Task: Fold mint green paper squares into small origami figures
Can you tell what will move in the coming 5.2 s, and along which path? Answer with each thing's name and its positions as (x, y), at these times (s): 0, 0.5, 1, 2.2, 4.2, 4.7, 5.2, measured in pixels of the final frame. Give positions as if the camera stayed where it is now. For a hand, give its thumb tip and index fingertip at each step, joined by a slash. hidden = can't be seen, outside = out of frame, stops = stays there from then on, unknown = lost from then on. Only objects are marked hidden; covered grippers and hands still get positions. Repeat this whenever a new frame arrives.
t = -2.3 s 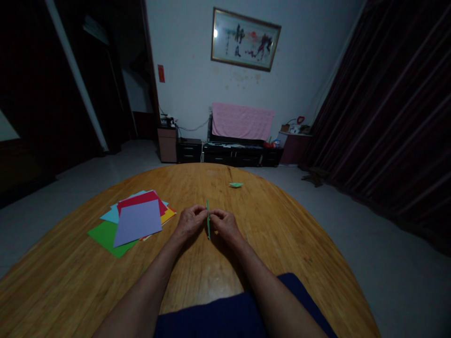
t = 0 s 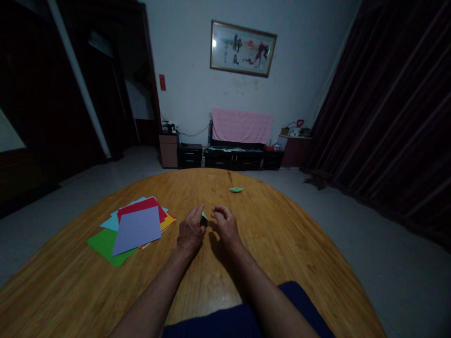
left hand: (199, 222)/(205, 205) (214, 221)/(209, 203) (209, 218)/(206, 205) (210, 217)/(211, 212) (204, 210)/(206, 207) (205, 211)/(206, 206) (203, 208)/(203, 204)
right hand: (214, 212)/(213, 210) (208, 212)/(207, 218) (209, 217)/(209, 213) (214, 214)/(215, 210) unknown

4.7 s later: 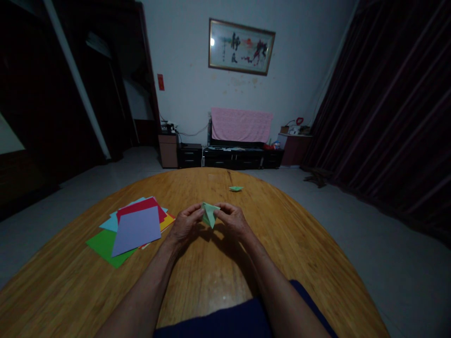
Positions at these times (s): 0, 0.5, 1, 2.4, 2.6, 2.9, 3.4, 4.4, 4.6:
mint green folded paper: (209, 214) (207, 216) (208, 216) (207, 220) (206, 220) (206, 221) (208, 224) (209, 217) (211, 216)
left hand: (205, 210)/(206, 205) (202, 207)/(202, 203) (204, 208)/(205, 204) (204, 210)/(204, 206) (204, 210)/(204, 207) (205, 211)/(206, 208) (209, 213)/(209, 211) (207, 214)/(208, 213) (208, 215)/(208, 215)

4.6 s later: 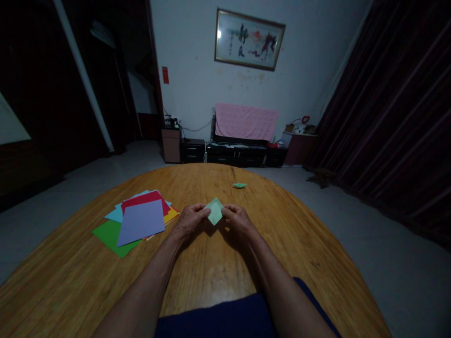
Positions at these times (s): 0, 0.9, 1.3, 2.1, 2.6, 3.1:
mint green folded paper: (215, 211) (214, 212) (216, 211) (214, 212) (214, 221) (211, 226)
left hand: (212, 210)/(212, 210) (210, 209)/(208, 211) (209, 208)/(208, 210) (213, 217)/(211, 204) (206, 219)/(209, 213) (205, 221)/(211, 222)
right hand: (220, 209)/(220, 212) (215, 211)/(216, 207) (214, 214)/(217, 204) (215, 221)/(218, 205) (216, 228)/(213, 214) (215, 230)/(213, 226)

